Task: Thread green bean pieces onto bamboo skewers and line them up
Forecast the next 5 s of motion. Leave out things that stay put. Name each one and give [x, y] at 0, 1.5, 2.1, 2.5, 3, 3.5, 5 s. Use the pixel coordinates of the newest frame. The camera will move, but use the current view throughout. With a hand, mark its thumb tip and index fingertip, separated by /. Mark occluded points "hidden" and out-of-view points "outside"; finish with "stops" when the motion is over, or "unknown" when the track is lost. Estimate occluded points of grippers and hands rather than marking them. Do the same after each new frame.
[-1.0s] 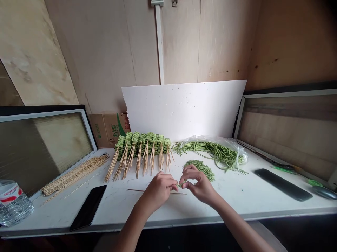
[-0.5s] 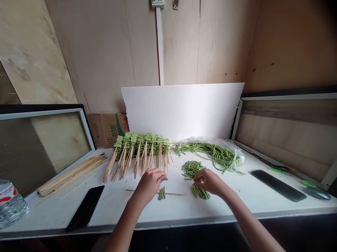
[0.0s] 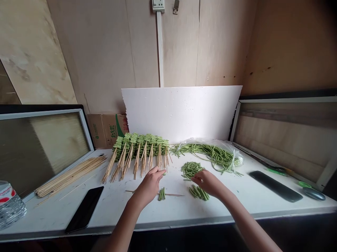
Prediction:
short green bean piece: [163, 174] [173, 186] [161, 177] [165, 181] [167, 184] [172, 183] [164, 180]
green bean piece: hidden hidden [188, 179] [192, 177] [175, 181] [177, 181] hidden
left hand: [161, 176]/[169, 173] [167, 185]/[176, 192] [162, 174]/[165, 179] [167, 181]/[171, 181] [174, 185]/[177, 176] [170, 183]/[178, 184] [168, 181]/[172, 179]

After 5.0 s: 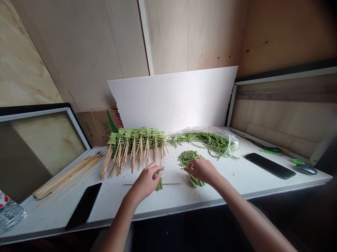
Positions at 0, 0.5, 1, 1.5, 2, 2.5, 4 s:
bamboo skewer with green bean pieces: [153, 184] [153, 184] [153, 184] [153, 184] [153, 184] [153, 184] [148, 161]
short green bean piece: [158, 171] [163, 173] [165, 172] [167, 174] [160, 179] hidden hidden
green bean piece: [184, 168] [170, 171] [172, 170] [172, 174] [177, 180] [190, 175] hidden
left hand: [163, 172]/[167, 169] [169, 173]/[172, 169] [168, 171]/[172, 168] [167, 173]/[173, 175] [165, 177]/[172, 183] [164, 168]/[164, 170] [136, 167]/[136, 170]
right hand: [184, 169]/[189, 172] [173, 170]/[173, 172] [174, 171]/[172, 170] [176, 171]/[173, 175] [175, 177]/[175, 182] [187, 172]/[190, 174] [186, 153]/[181, 157]

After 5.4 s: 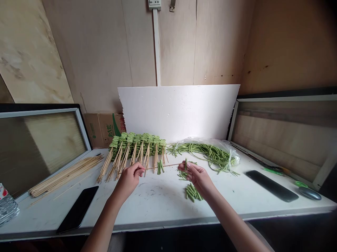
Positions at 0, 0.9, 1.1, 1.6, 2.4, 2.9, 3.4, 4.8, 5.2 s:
bamboo skewer with green bean pieces: [157, 167] [159, 167] [159, 167] [161, 169] [159, 167] [160, 168] [161, 171] stops
green bean piece: [186, 165] [186, 163] [187, 164] [187, 163] [170, 163] [171, 165] [174, 168] stops
left hand: [141, 169]/[143, 173] [143, 169]/[145, 171] [144, 169]/[146, 172] [145, 172]/[149, 175] [148, 171]/[151, 173] [149, 171]/[151, 174] [151, 172]/[154, 175] stops
right hand: [187, 163]/[181, 165] [188, 162]/[185, 164] [189, 162]/[187, 163] [188, 164]/[188, 164] [184, 176]/[185, 177] [197, 192]/[204, 191] unknown

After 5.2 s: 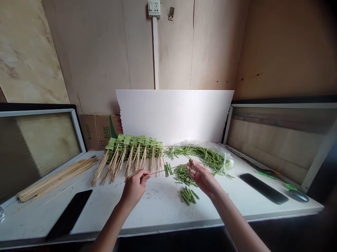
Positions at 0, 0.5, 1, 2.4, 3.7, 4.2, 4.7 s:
green bean piece: [191, 164] [191, 165] [191, 165] [185, 166] [173, 167] [174, 169] [174, 171]
right hand: [192, 162]/[190, 161] [192, 162]/[189, 162] [191, 161]/[190, 162] [185, 167]/[184, 167] [191, 165]/[190, 167] [194, 162]/[190, 162] [194, 163]/[190, 165]

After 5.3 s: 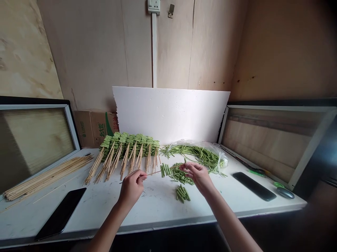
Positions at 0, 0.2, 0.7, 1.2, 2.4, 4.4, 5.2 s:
green bean piece: [185, 163] [183, 165] [169, 166] [170, 167] hidden hidden hidden
green bean piece: hidden hidden hidden [188, 188] [187, 161] [171, 166] [173, 166]
green bean piece: hidden hidden hidden hidden hidden [181, 189] [190, 164]
right hand: [186, 163]/[184, 165] [182, 165]/[180, 167] [180, 176]/[182, 180] [187, 192]/[190, 193] [188, 162]/[186, 161] [179, 191]/[182, 191] [193, 164]/[191, 165]

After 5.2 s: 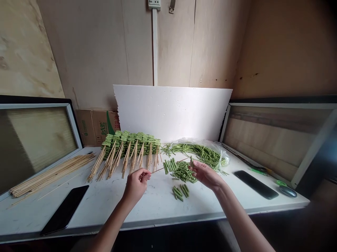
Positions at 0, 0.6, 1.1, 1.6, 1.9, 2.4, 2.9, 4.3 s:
green bean piece: [191, 162] [188, 160] [188, 160] [184, 162] [178, 165] [172, 162] [172, 161] [176, 166]
green bean piece: hidden hidden hidden hidden hidden [186, 187] [188, 179] [186, 162]
right hand: [194, 162]/[192, 163] [189, 160]/[186, 160] [190, 159]/[186, 160] [187, 161]/[183, 162] [180, 165]/[178, 165] [186, 188]/[190, 187] [185, 181]/[187, 181] [187, 162]/[184, 162]

